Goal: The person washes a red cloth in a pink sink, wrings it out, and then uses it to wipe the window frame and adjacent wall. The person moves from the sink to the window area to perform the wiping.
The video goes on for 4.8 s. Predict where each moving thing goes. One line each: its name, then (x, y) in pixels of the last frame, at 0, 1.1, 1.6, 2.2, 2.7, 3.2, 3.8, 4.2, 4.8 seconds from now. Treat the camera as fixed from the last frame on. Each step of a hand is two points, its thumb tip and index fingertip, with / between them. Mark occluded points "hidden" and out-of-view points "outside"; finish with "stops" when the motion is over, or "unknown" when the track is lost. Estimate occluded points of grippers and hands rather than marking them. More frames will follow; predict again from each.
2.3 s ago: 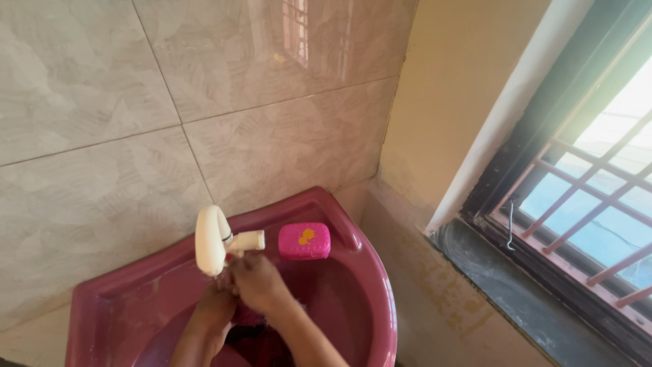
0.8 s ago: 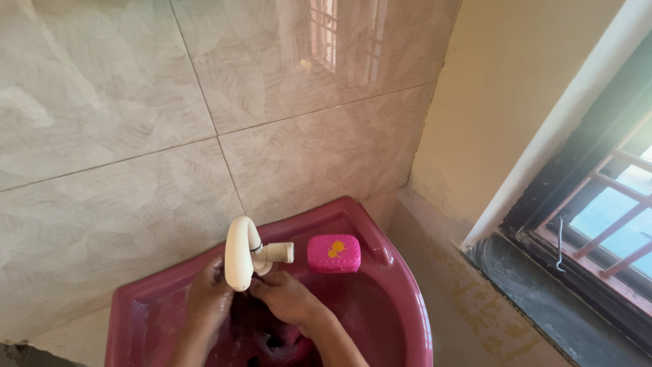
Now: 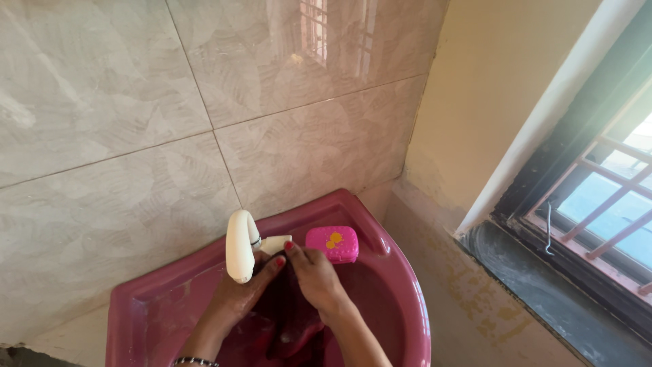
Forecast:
dark red cloth: (279, 311) (268, 313) (286, 300) (249, 328) (259, 323) (222, 326) (211, 344) (265, 329) (243, 321)
left hand: (281, 263)/(275, 262) (274, 264)/(271, 262) (260, 275)/(262, 267) (229, 260)/(228, 258) (246, 284)/(250, 266) (211, 243)/(229, 247) (237, 299)/(244, 241) (263, 279)/(272, 279) (229, 244)/(228, 239)
right hand: (290, 245)/(281, 262) (287, 256)/(278, 270) (302, 245)/(284, 250) (236, 260)/(243, 257) (263, 285)/(262, 276) (286, 265)/(285, 210) (261, 213)/(276, 218) (284, 274)/(285, 276) (244, 251)/(242, 257)

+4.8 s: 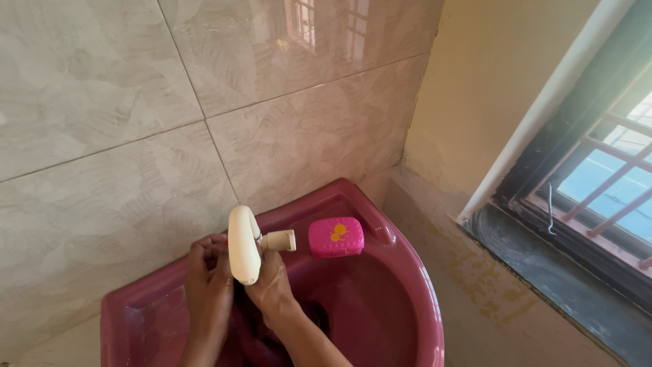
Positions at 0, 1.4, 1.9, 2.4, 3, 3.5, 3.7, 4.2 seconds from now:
dark red cloth: (250, 328) (207, 263) (210, 276) (195, 263) (178, 305) (293, 324) (291, 312) (280, 314)
left hand: (229, 247)/(227, 241) (179, 248)/(197, 249) (166, 230)/(173, 241) (131, 208)/(129, 228) (104, 255)/(105, 278) (267, 310)/(258, 278) (266, 284)/(274, 249) (254, 300)/(263, 279)
right hand: (244, 253)/(242, 260) (219, 276)/(234, 244) (211, 309)/(201, 268) (218, 291)/(210, 259) (232, 293)/(228, 280) (259, 294)/(256, 281) (283, 294)/(278, 259) (275, 271)/(270, 258)

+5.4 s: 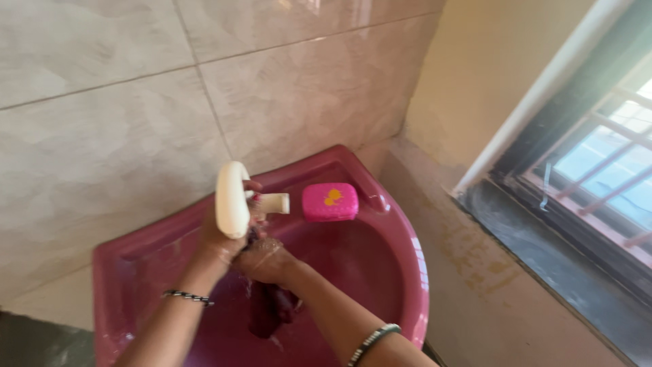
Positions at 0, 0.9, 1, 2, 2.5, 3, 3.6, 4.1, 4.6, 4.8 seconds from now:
dark red cloth: (267, 301) (197, 234) (198, 246) (265, 234) (261, 239) (262, 216) (268, 255) (290, 302) stops
white swivel faucet spout: (231, 198) (231, 198) (231, 198) (231, 198) (231, 198) (231, 198) (231, 198) (231, 198) (262, 187) (251, 193)
left hand: (265, 206)/(262, 197) (140, 172)/(153, 184) (175, 196)/(188, 212) (257, 223)/(258, 203) (226, 219)/(247, 229) (274, 209)/(272, 204) (249, 253)/(256, 226) (229, 253)/(241, 246) (275, 200)/(263, 223) (242, 195)/(242, 216)
right hand: (240, 267)/(236, 264) (216, 262)/(210, 238) (229, 255)/(231, 236) (235, 258)/(238, 241) (239, 242)/(238, 258) (233, 259)/(241, 255) (266, 286)/(285, 248) (218, 260)/(219, 248) (228, 234)/(238, 243) (236, 218)/(247, 228)

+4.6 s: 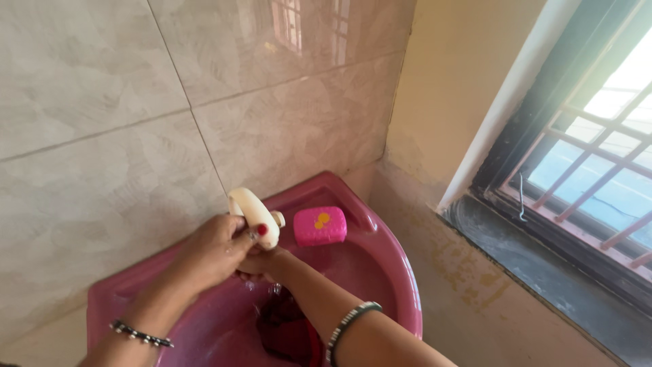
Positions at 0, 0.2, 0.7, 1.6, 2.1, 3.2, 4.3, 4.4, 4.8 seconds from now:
dark red cloth: (287, 331) (287, 331) (287, 331) (272, 328) (268, 326) hidden (275, 340) (274, 334) (271, 321)
white swivel faucet spout: (255, 215) (245, 222) (234, 225) stops
left hand: (267, 227)/(256, 249) (236, 225)/(236, 245) (271, 259)/(278, 269) (248, 299)/(247, 280) (237, 264)/(240, 263) (139, 79)/(144, 79) (261, 231)/(258, 240) (259, 230)/(256, 236) (236, 244)/(261, 244)
right hand: (223, 265)/(234, 273) (231, 248)/(242, 257) (273, 258)/(269, 261) (244, 264)/(238, 273) (261, 257)/(258, 264) (226, 49)/(231, 38) (275, 243)/(258, 246) (267, 244)/(252, 250) (240, 239)/(247, 233)

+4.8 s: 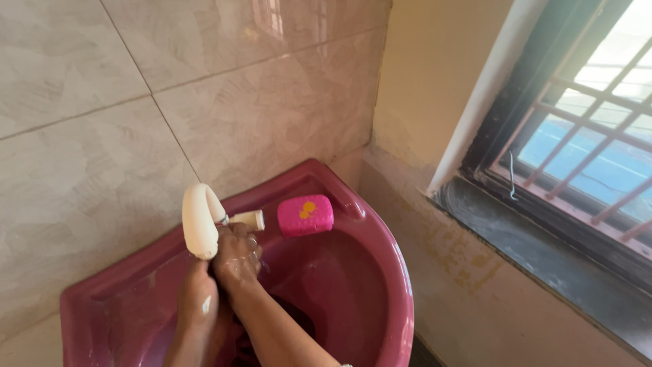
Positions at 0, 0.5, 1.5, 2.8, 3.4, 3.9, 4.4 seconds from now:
dark red cloth: (232, 326) (243, 322) (218, 295) (239, 273) (248, 336) (235, 325) (189, 261)
left hand: (205, 241)/(236, 239) (154, 225)/(155, 229) (102, 218)/(99, 228) (228, 266)/(238, 230) (228, 233)/(223, 231) (216, 227)/(213, 214) (148, 203)/(151, 210)
right hand: (213, 234)/(223, 227) (223, 227)/(219, 236) (162, 259)/(180, 264) (232, 288)/(234, 238) (203, 287)/(204, 269) (189, 280)/(206, 243) (173, 281)/(185, 248)

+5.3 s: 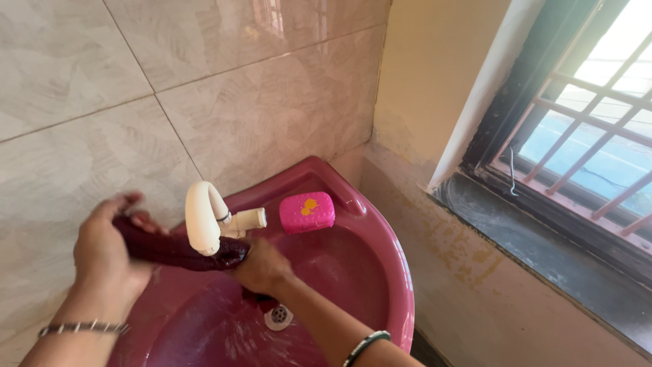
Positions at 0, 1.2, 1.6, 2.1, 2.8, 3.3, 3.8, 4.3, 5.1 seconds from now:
dark red cloth: (188, 255) (239, 250) (238, 259) (238, 251) (208, 286) (245, 333) (265, 335) (270, 331) (238, 309)
left hand: (127, 205)/(138, 202) (244, 230)/(237, 206) (212, 273)/(214, 249) (252, 223)/(250, 217) (192, 250)/(193, 256) (198, 302)/(199, 302) (262, 328)/(250, 307) (258, 337)/(259, 332) (239, 292)/(232, 273)
right hand: (219, 269)/(225, 253) (223, 267)/(219, 253) (221, 249)/(215, 264) (222, 278)/(215, 277) (232, 270)/(238, 265) (196, 284)/(216, 256) (193, 266)/(211, 281) (218, 278)/(227, 291) (244, 241)/(249, 240)

